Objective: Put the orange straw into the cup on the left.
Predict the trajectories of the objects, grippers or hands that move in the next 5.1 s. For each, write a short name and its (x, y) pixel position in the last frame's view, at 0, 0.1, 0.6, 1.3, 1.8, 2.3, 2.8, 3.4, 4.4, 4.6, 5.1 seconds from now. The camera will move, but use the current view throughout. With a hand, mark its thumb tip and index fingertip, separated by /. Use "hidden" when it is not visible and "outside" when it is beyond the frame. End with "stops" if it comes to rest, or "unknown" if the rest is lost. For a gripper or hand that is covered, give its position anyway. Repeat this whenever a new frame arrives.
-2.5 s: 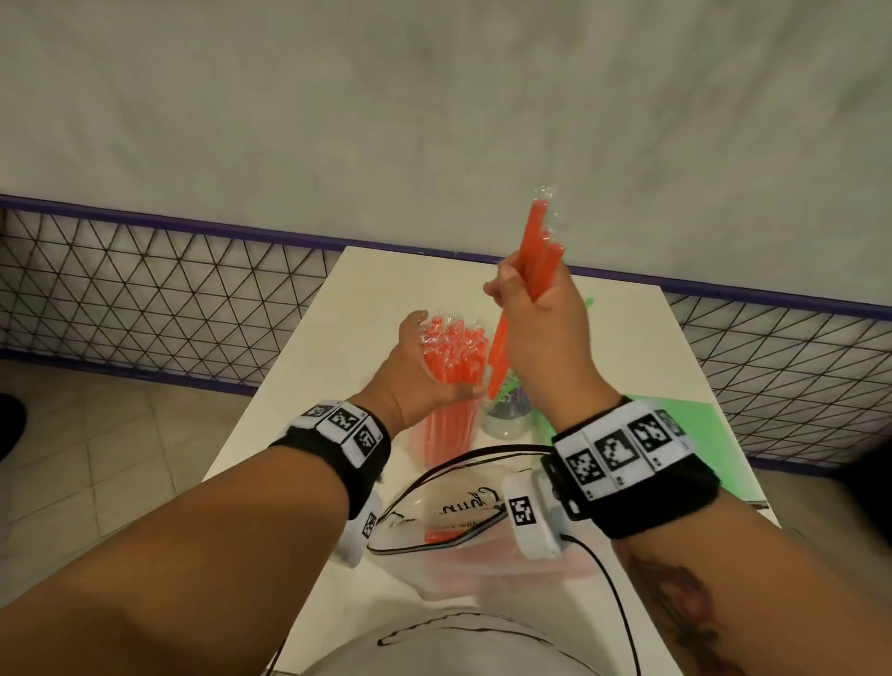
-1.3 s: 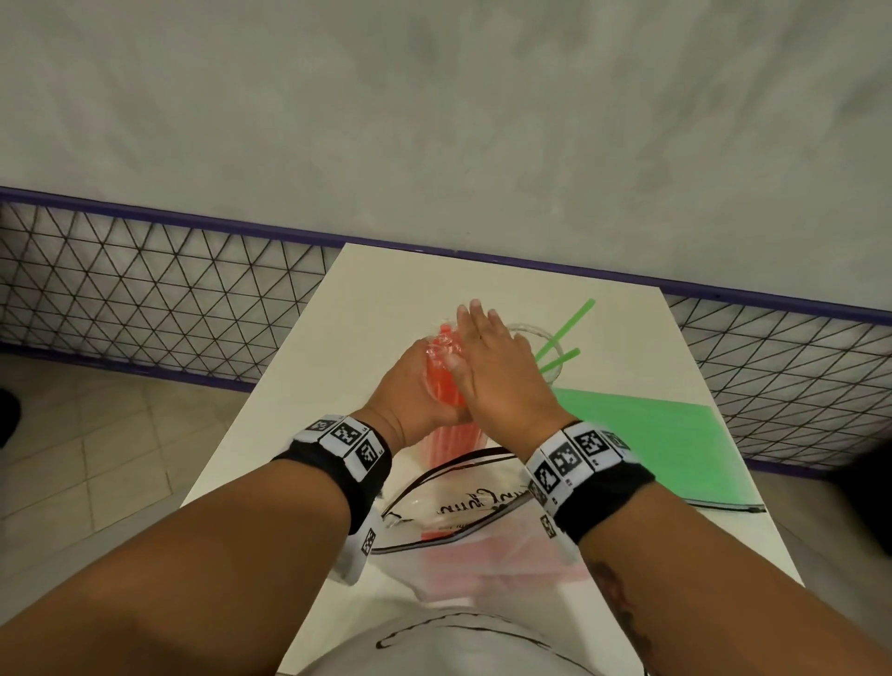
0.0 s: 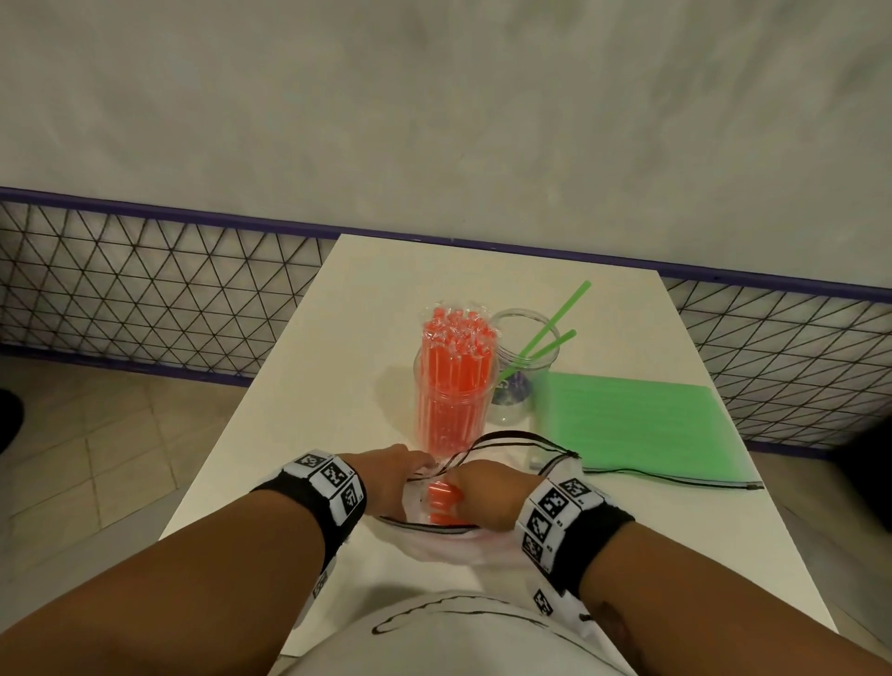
bunch of wrapped orange straws: (445, 499) (442, 492) (445, 466) (500, 291) (477, 333) (466, 352) hidden hidden hidden hidden hidden
bunch of wrapped orange straws: hidden hidden hidden hidden hidden hidden hidden (448, 542) (528, 316) (552, 270) (555, 275)
frosted white zip bag: (471, 521) (470, 524) (463, 529) (477, 525) (477, 525) (477, 525) (477, 525) (485, 506) (472, 519) stops
left hand: (405, 523)/(432, 468) (410, 523)/(430, 475) (426, 518)/(438, 477) (463, 378)/(444, 318) (461, 347)/(465, 338) (467, 394)/(448, 318) (457, 412)/(421, 352) (437, 449)/(455, 458) (460, 378)/(405, 310) (492, 359)/(429, 279) (476, 353)/(452, 311)
right hand: (447, 504)/(449, 502) (440, 505)/(443, 495) (451, 490)/(449, 485) (492, 239)/(481, 240) (470, 288)/(459, 291) (453, 303)/(492, 225) (436, 359)/(453, 299) (432, 533)/(453, 523) (505, 274)/(491, 274) (538, 233)/(529, 221) (554, 235)/(561, 221)

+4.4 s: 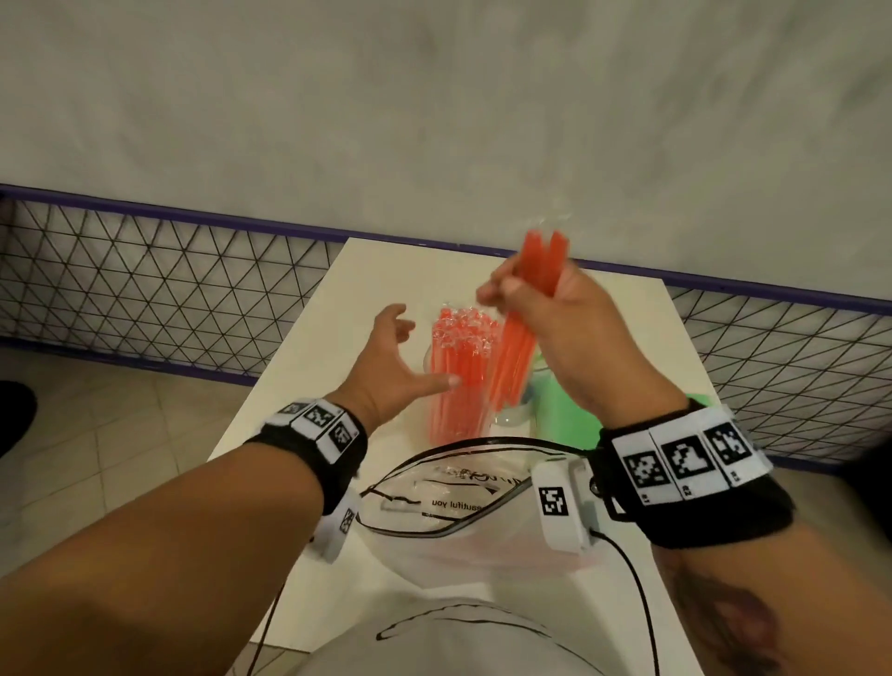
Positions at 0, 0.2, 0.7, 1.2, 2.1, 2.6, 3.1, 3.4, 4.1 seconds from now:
bunch of wrapped orange straws: (524, 318) (550, 274) (554, 279) (550, 291) (541, 317) (482, 336) hidden hidden hidden
left hand: (460, 379)/(408, 312) (492, 361)/(432, 281) (476, 355)/(454, 314) (482, 368)/(458, 316) (476, 341)/(468, 313) (478, 340)/(478, 333) (479, 338)/(475, 325) (467, 383)/(427, 323) (440, 537)/(450, 463)
right hand: (502, 277)/(489, 277) (536, 238)/(527, 226) (553, 241)/(559, 227) (556, 245)/(556, 229) (564, 280)/(565, 260) (467, 306)/(510, 269) (432, 345)/(450, 288) (439, 359)/(448, 316) (444, 539)/(455, 522)

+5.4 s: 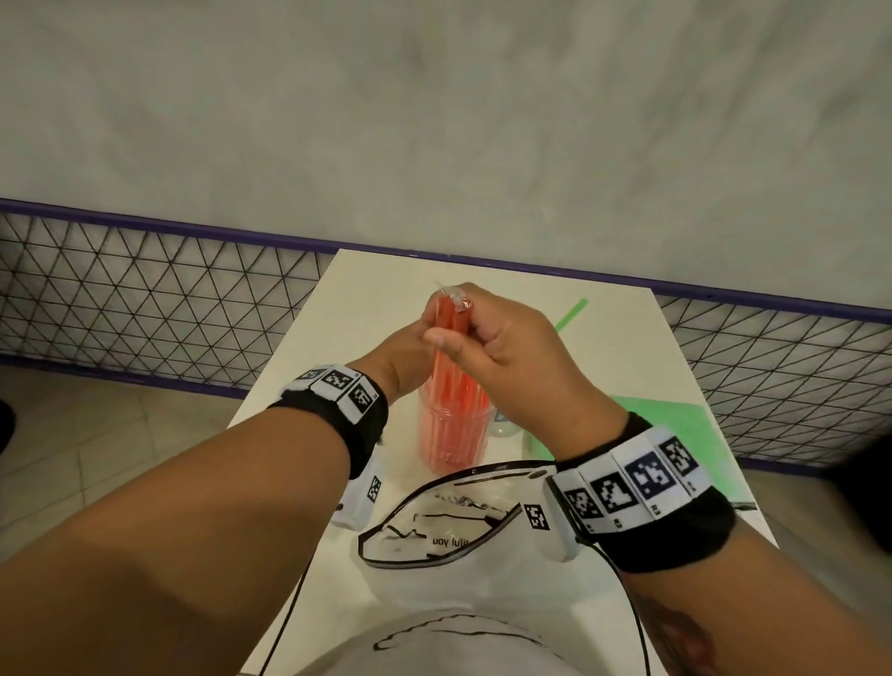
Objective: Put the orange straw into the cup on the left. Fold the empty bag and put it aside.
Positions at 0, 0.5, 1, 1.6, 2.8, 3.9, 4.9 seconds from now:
bunch of wrapped orange straws: (452, 351) (474, 337) (472, 337) (468, 364) hidden hidden hidden
frosted white zip bag: (463, 538) (463, 538) (463, 538) (463, 538) (458, 537) (505, 370) (523, 366)
right hand: (430, 326)/(426, 323) (467, 300)/(471, 309) (466, 302)/(467, 294) (443, 351)/(472, 286) (411, 583)/(417, 518) (507, 375)/(501, 335) (608, 320)/(596, 330)

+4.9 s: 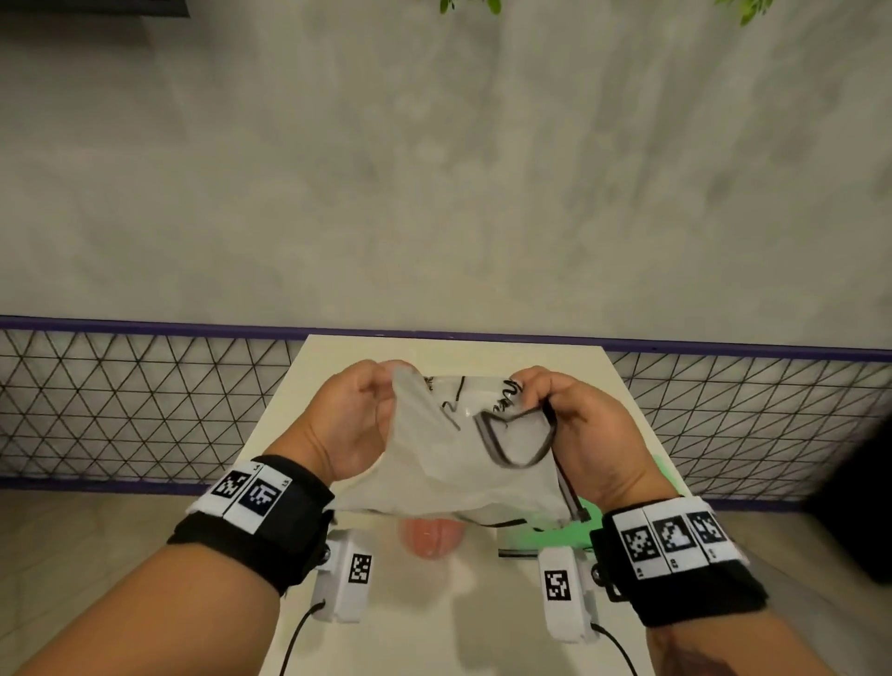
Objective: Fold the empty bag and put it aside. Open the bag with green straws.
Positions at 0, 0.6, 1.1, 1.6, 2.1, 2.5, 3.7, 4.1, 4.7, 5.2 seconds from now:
frosted white zip bag: (460, 449) (470, 398) (476, 367) (408, 448) (342, 622) (336, 613) stops
clear cup of orange straws: (432, 527) (432, 527) (432, 527) (432, 527) (433, 490) (430, 486) (391, 449) stops
clear cup with green straws: (469, 475) (469, 475) (469, 475) (469, 475) (469, 475) (469, 475) hidden (456, 497) stops
zip bag of green straws: (578, 523) (578, 523) (578, 523) (578, 523) (578, 523) (578, 523) (578, 523) (578, 523) (697, 446) (604, 438)
left hand: (406, 374)/(419, 390) (451, 419)/(459, 372) (389, 345)/(409, 337) (400, 356)/(426, 381) (373, 568)/(345, 552) (420, 510)/(366, 422) (600, 495)/(613, 431) (584, 573)/(598, 511) (588, 617)/(606, 563) (372, 377)/(414, 370)
right hand: (540, 394)/(526, 406) (501, 419)/(498, 381) (514, 381)/(507, 404) (413, 517)/(416, 516) (435, 498)/(475, 439) (419, 504)/(459, 446) unknown

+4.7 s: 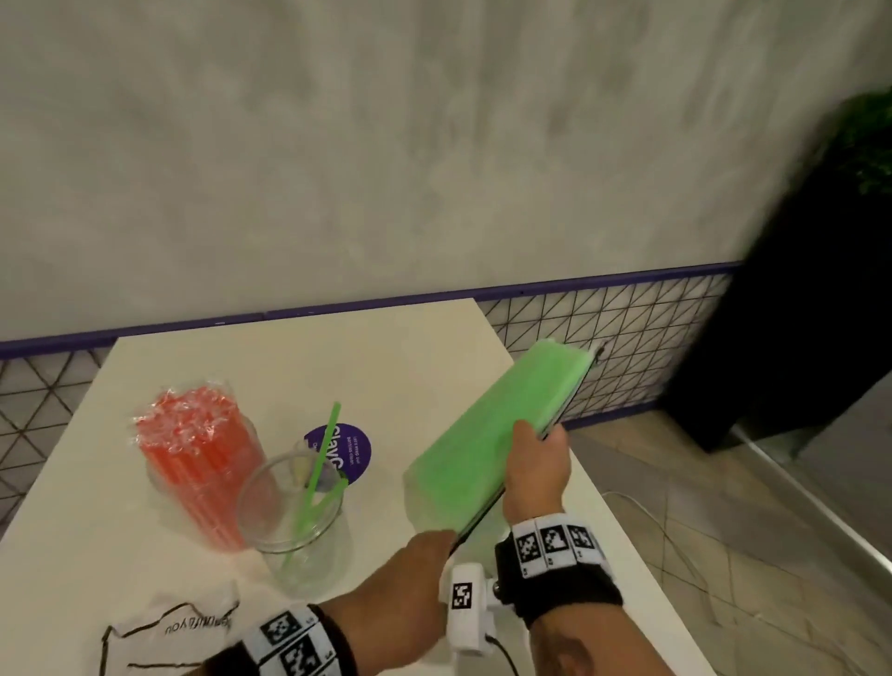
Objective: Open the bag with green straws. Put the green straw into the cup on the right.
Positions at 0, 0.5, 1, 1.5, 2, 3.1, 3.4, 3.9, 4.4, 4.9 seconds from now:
zip bag of green straws: (499, 439) (287, 574) (317, 659) (323, 665) outside outside outside outside (310, 668) (311, 669)
bunch of green straws: hidden hidden hidden hidden hidden hidden hidden outside (278, 642) (252, 594)
left hand: (456, 603)/(472, 538) (29, 435)/(54, 426) (176, 674)/(173, 663) (186, 671)/(169, 662) outside/(111, 674) (262, 641)/(255, 629) (198, 618)/(250, 605) outside/(224, 648) outside/(253, 579) outside/(228, 647)
right hand: (519, 429)/(519, 433) (398, 519)/(398, 488) (320, 585)/(296, 577) (185, 633)/(185, 633) (271, 630)/(276, 624) outside/(275, 631) outside outside/(227, 673) (279, 648)/(270, 626) (255, 611)/(230, 597)

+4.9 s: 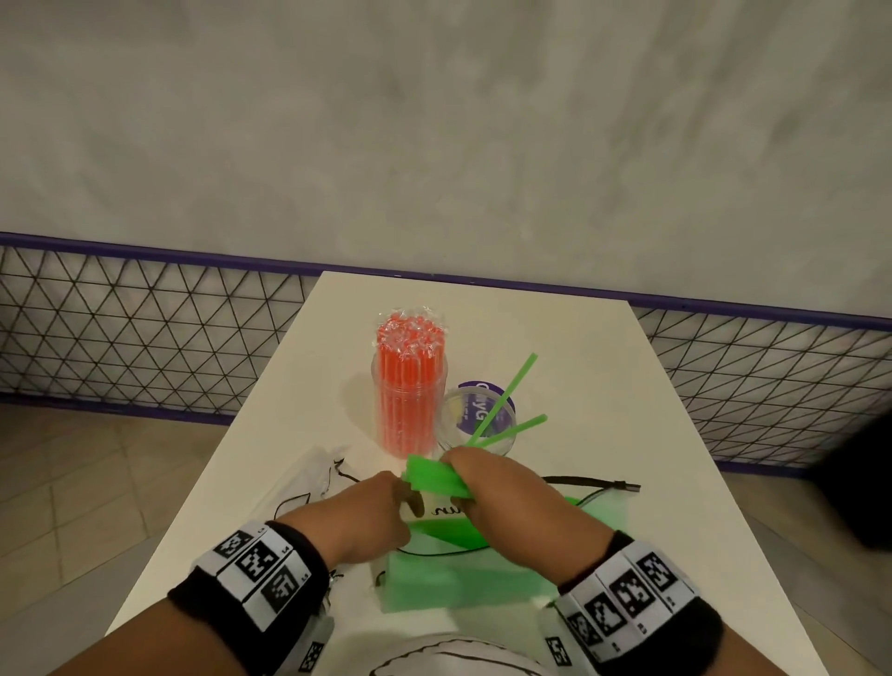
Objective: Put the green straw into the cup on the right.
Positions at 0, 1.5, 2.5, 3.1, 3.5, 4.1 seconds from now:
zip bag of green straws: (495, 551) (495, 548) (495, 548) (497, 548) (506, 554) (517, 561)
bunch of green straws: (449, 481) (482, 399) (494, 394) (493, 401) stops
left hand: (397, 528)/(418, 516) (506, 461)/(469, 393) (508, 463)/(463, 385) (397, 517)/(400, 520) (392, 569)/(426, 497) (411, 572)/(446, 495)
right hand: (456, 492)/(440, 475) (471, 450)/(557, 384) (477, 370)/(530, 320) (436, 514)/(436, 517) (433, 553)/(444, 530) (472, 527)/(462, 518)

